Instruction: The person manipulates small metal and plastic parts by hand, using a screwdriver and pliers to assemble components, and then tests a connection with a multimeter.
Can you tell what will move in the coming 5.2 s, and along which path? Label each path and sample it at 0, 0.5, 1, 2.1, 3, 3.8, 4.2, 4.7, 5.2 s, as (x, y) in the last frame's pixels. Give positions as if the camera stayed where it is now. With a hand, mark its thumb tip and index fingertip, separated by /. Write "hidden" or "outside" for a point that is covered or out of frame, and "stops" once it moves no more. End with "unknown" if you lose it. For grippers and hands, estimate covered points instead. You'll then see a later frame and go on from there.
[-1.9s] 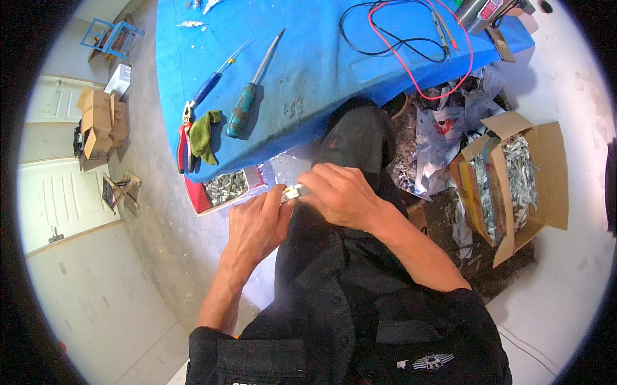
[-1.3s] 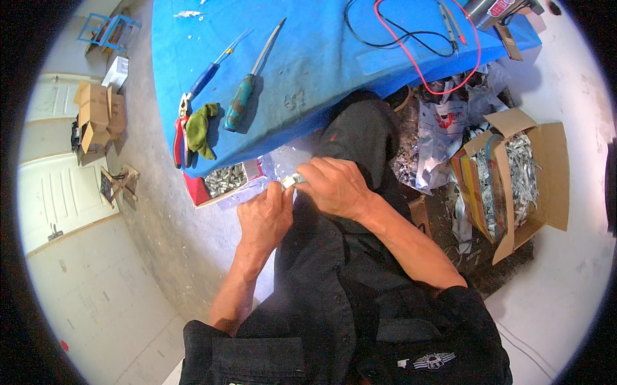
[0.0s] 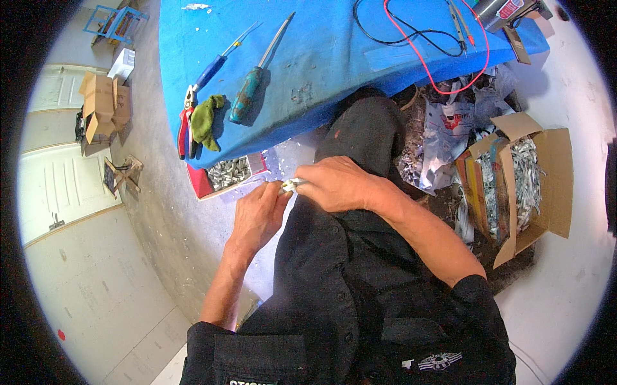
short silver metal cylinder shell: (300, 181) (300, 178) (303, 183) (297, 188) (293, 187) (290, 189) (292, 187) (290, 193) (294, 185)
white plastic insert piece: (287, 186) (288, 181) (290, 188) (285, 188) (282, 192) (282, 195) (284, 197) (284, 198) (301, 199)
left hand: (287, 194)/(280, 192) (289, 189)/(281, 192) (290, 195)/(283, 201) (286, 195)/(272, 200) (288, 200)/(282, 206) (293, 201)/(297, 204) (289, 203)/(290, 199) (287, 204)/(279, 191) (305, 205)/(304, 210)
right hand: (299, 191)/(308, 183) (299, 188)/(308, 180) (302, 193)/(303, 188) (296, 195)/(308, 183) (294, 196)/(307, 185) (289, 196)/(303, 188) (293, 195)/(298, 184) (296, 201)/(291, 187) (300, 190)/(294, 175)

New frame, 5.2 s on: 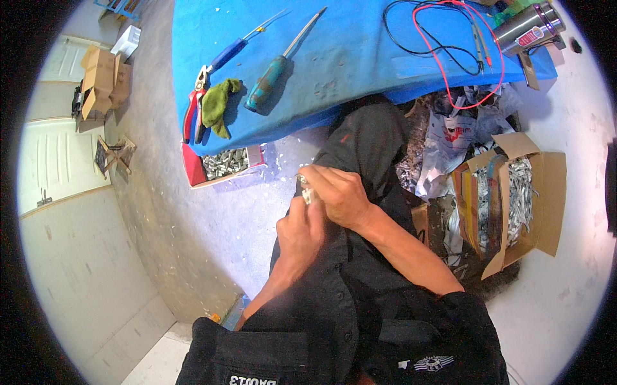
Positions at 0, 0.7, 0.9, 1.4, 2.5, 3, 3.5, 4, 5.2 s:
short silver metal cylinder shell: (304, 181) (309, 177) (312, 175) (313, 175) (315, 177) (302, 148) (314, 144) (326, 140) (334, 161)
white plastic insert piece: (308, 196) (287, 188) (289, 188) (288, 193) (259, 180) (180, 109) hidden hidden hidden
left hand: (311, 202)/(309, 208) (294, 195)/(288, 186) (294, 195)/(289, 185) (296, 193)/(292, 181) (270, 184)/(267, 169) (193, 118)/(199, 104) (385, 161)/(384, 123) (293, 169)/(286, 147) (325, 167)/(325, 161)
right hand: (309, 187)/(305, 171) (308, 185)/(312, 168) (308, 183)/(314, 166) (309, 184)/(315, 166) (306, 186)/(316, 168) (290, 177)/(301, 161) (308, 151)/(309, 146) (337, 130)/(322, 133) (345, 141)/(340, 159)

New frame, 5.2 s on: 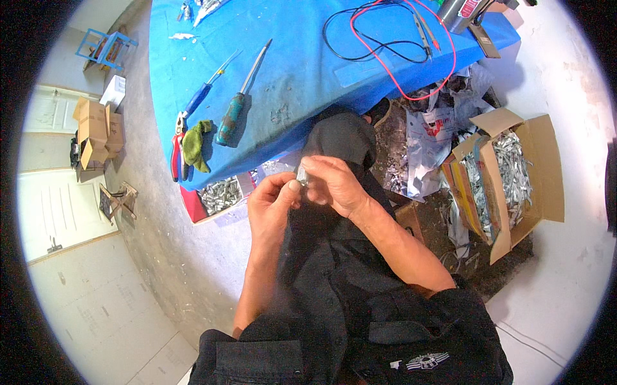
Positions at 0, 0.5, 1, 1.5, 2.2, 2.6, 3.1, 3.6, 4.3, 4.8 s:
left hand: (294, 183)/(295, 178) (296, 180)/(297, 174) (305, 179)/(293, 175) (303, 177)/(297, 167) (284, 170)/(285, 173) (281, 170)/(286, 176) (291, 180)/(286, 172) (283, 181)/(282, 179) (284, 185)/(281, 182) (278, 186)/(274, 184)
right hand: (307, 156)/(307, 174) (313, 149)/(312, 172) (313, 147)/(308, 165) (315, 145)/(308, 167) (294, 182)/(293, 167) (297, 181)/(288, 175) (301, 177)/(290, 175) (295, 183)/(288, 181) (294, 185)/(290, 181) (293, 188)/(287, 181)

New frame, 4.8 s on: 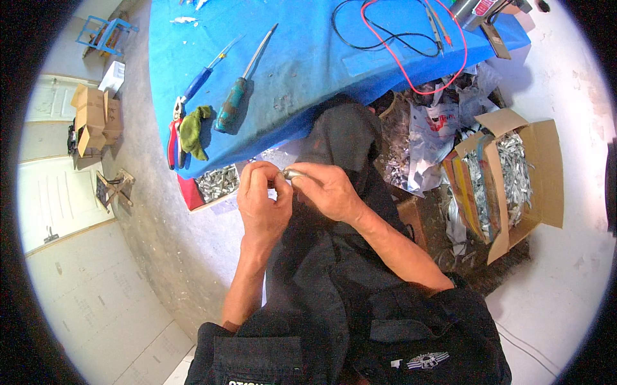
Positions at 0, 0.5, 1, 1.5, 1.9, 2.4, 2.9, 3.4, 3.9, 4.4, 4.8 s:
short silver metal cylinder shell: (293, 174) (307, 161) (305, 168) (302, 171) (299, 178) (301, 174) (301, 172) (301, 171) (299, 177) stops
left hand: (279, 178)/(275, 175) (235, 167)/(233, 167) (251, 190)/(249, 191) (259, 179)/(261, 169) (285, 174)/(287, 167) (289, 180)/(286, 176) (290, 179)/(289, 176) (292, 180)/(291, 174) (287, 179)/(287, 182) (286, 176)/(283, 182) (291, 175)/(283, 179)
right hand: (294, 180)/(288, 172) (305, 172)/(296, 162) (304, 179)/(298, 161) (302, 181)/(295, 164) (300, 185)/(291, 172) (302, 181)/(292, 168) (302, 179)/(293, 167) (302, 179)/(293, 165) (299, 185)/(289, 171) stops

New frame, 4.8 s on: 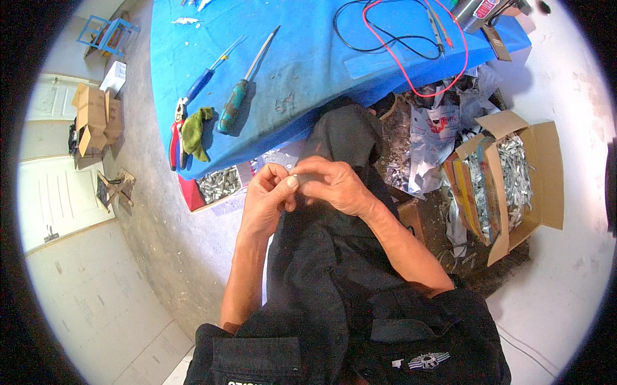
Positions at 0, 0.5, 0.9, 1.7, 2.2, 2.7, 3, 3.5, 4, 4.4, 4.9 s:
short silver metal cylinder shell: (302, 179) (301, 176) (308, 169) (295, 177) (295, 173) (331, 143) (292, 181) (260, 201) hidden hidden hidden
left hand: (292, 177)/(284, 180) (269, 170)/(280, 179) (278, 182)/(280, 186) (293, 207)/(286, 196) (293, 193)/(285, 187) (267, 191)/(266, 188) (277, 190)/(271, 177) (249, 203)/(254, 201) (189, 194)/(190, 191) (196, 131)/(192, 128) (215, 99)/(213, 98)
right hand: (300, 186)/(290, 174) (302, 183)/(292, 171) (314, 165)/(297, 161) (308, 169)/(295, 168) (307, 168)/(295, 157) (342, 140)/(335, 141) (300, 183)/(299, 174) (282, 209)/(284, 185) (296, 149)/(300, 157) (306, 110)/(311, 110) (319, 100)/(321, 98)

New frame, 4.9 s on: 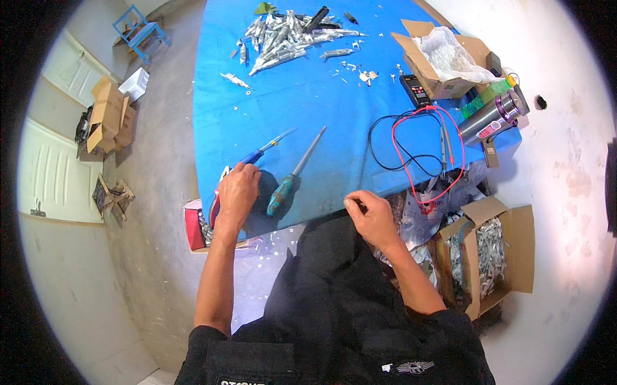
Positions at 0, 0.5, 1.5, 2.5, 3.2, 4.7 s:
left hand: (256, 174)/(254, 172) (254, 174)/(249, 172) (333, 193)/(332, 186) (344, 218)/(343, 215) (304, 227)/(304, 225) (211, 170)/(209, 169)
right hand: (348, 203)/(349, 200) (316, 181)/(316, 176) (353, 209)/(346, 214) (365, 204)/(358, 212) (414, 239)/(412, 242) (389, 184)/(389, 178)

